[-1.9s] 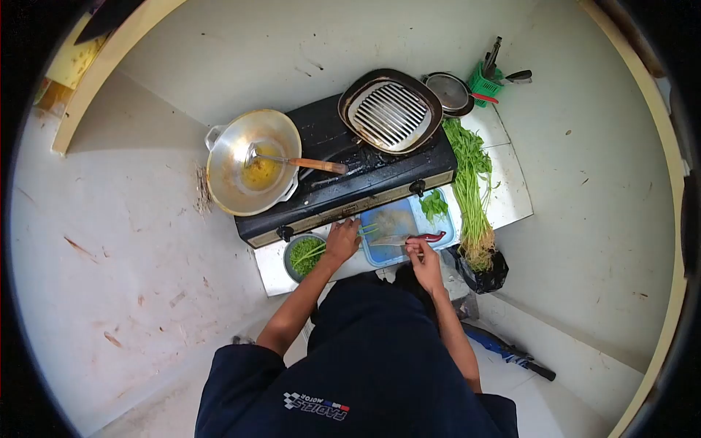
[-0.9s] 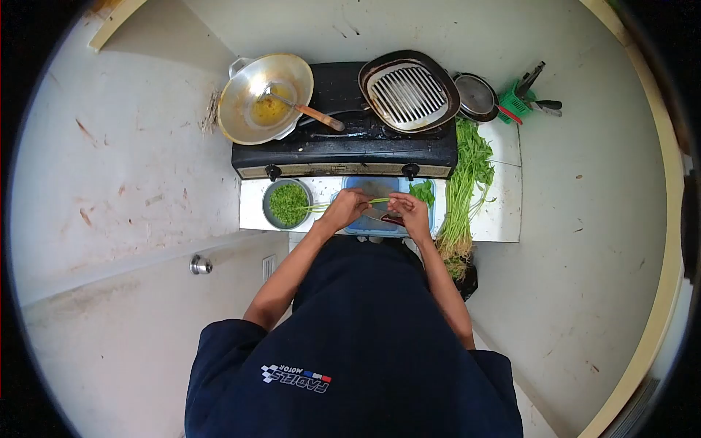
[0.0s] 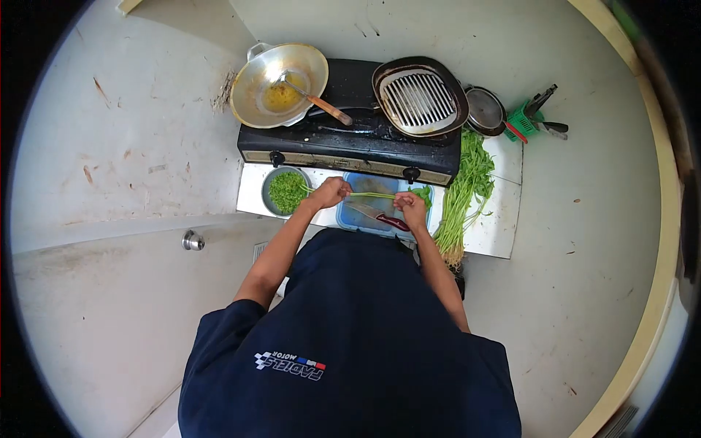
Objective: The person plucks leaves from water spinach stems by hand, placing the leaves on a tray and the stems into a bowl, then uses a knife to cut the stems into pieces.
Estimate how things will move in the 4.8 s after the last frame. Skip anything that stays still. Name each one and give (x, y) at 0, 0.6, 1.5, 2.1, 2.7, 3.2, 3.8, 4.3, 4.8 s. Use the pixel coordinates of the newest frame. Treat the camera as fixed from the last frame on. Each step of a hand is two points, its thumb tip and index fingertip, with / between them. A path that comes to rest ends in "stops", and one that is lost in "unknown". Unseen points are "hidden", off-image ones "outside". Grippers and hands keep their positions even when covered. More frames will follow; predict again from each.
right hand: (397, 197)/(395, 195) (400, 198)/(399, 193) (380, 237)/(389, 235) (363, 228)/(372, 231) (359, 230)/(368, 234) (361, 230)/(370, 234) (362, 228)/(370, 231) (362, 223)/(371, 226) (368, 230)/(374, 230)

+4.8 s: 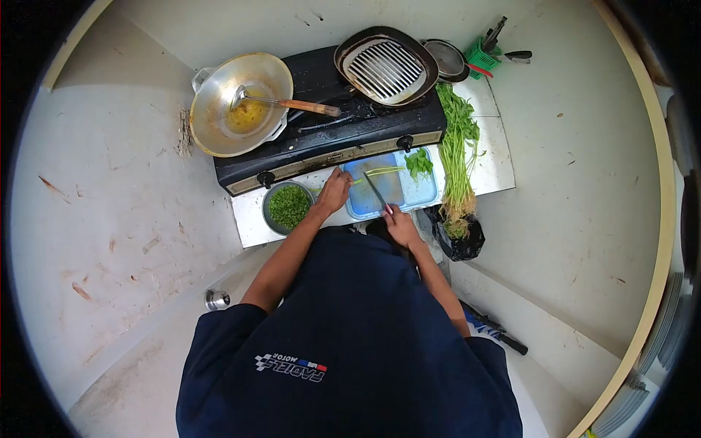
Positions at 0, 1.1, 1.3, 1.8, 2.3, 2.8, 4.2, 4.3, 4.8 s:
red-handled kitchen knife: (382, 200) (414, 170) (412, 167) (414, 167) (397, 195) (377, 202) (389, 201) (400, 203) (416, 216)
handful of water spinach stems: (342, 185) (380, 192) (375, 190) (368, 187) (366, 185) (364, 187) (367, 182) (372, 182) (383, 178)
left hand: (348, 182)/(350, 180) (376, 195)/(377, 191) (367, 190)/(369, 187) (355, 191)/(358, 189) (354, 188)/(355, 186) (355, 188)/(355, 186) (353, 187)/(352, 185) (362, 188)/(361, 186) (388, 188)/(386, 183)
right hand: (385, 212)/(390, 210) (410, 191)/(411, 189) (411, 186)/(412, 182) (415, 184)/(416, 179) (400, 205)/(406, 208) (379, 211)/(386, 215) (387, 211)/(391, 215) (396, 213)/(397, 219) (413, 227)/(411, 234)

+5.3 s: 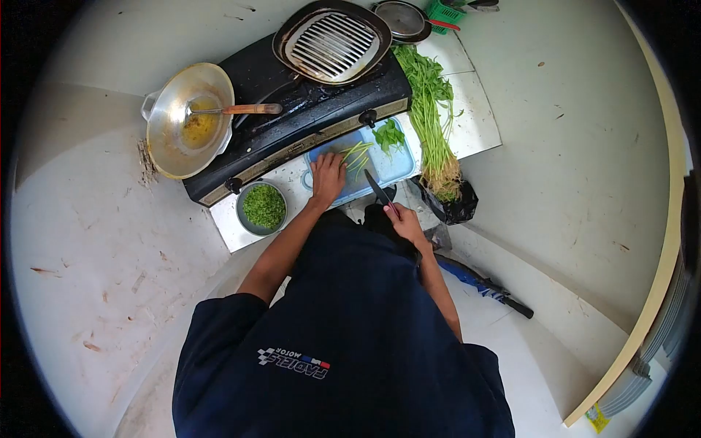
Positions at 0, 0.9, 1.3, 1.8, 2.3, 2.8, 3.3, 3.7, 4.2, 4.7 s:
red-handled kitchen knife: (382, 195) (382, 186) (393, 191) (419, 194) (431, 197) (431, 197) (381, 186) (364, 173) (358, 170) (359, 168)
handful of water spinach stems: (350, 160) (360, 157) (362, 157) (361, 154) (361, 154) (364, 153) (337, 164) stops
cut green stem pieces: (357, 150) (365, 154) (373, 162) (402, 166) stops
left hand: (344, 166)/(342, 158) (356, 170)/(356, 161) (370, 171)/(370, 163) (398, 168)/(401, 162) (392, 173)/(395, 165) (364, 156)/(368, 149) (332, 169)/(334, 163) (321, 172)/(325, 165) (330, 168)/(328, 164) (329, 170)/(330, 162)
right hand: (386, 208)/(390, 210) (387, 192)/(386, 195) (398, 196)/(396, 200) (424, 198)/(420, 205) (437, 198)/(431, 208) (435, 201)/(429, 208) (387, 198)/(386, 196) (371, 186)/(373, 179) (369, 183)/(368, 175) (370, 179)/(376, 176)

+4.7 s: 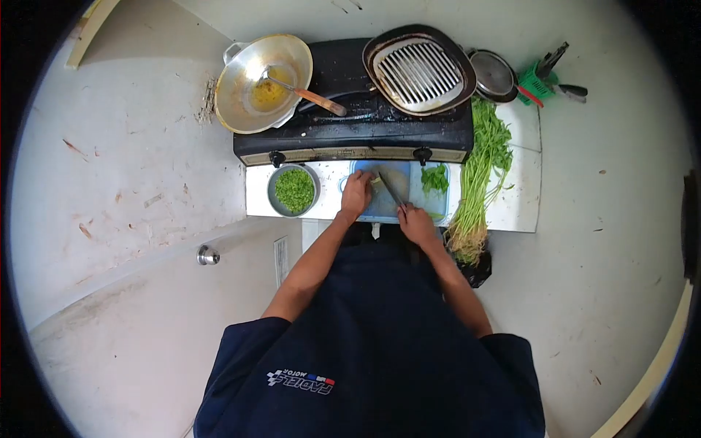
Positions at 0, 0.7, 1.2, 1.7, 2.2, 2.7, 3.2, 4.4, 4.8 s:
red-handled kitchen knife: (394, 196) (388, 197) (387, 194) stops
right hand: (399, 211)/(406, 211) (393, 208)/(403, 207) (394, 208)/(404, 207) (389, 201)/(397, 201) (388, 202)/(396, 203) (389, 203)/(397, 204) (390, 205)/(400, 206) (384, 203)/(393, 203) (390, 205)/(399, 206)

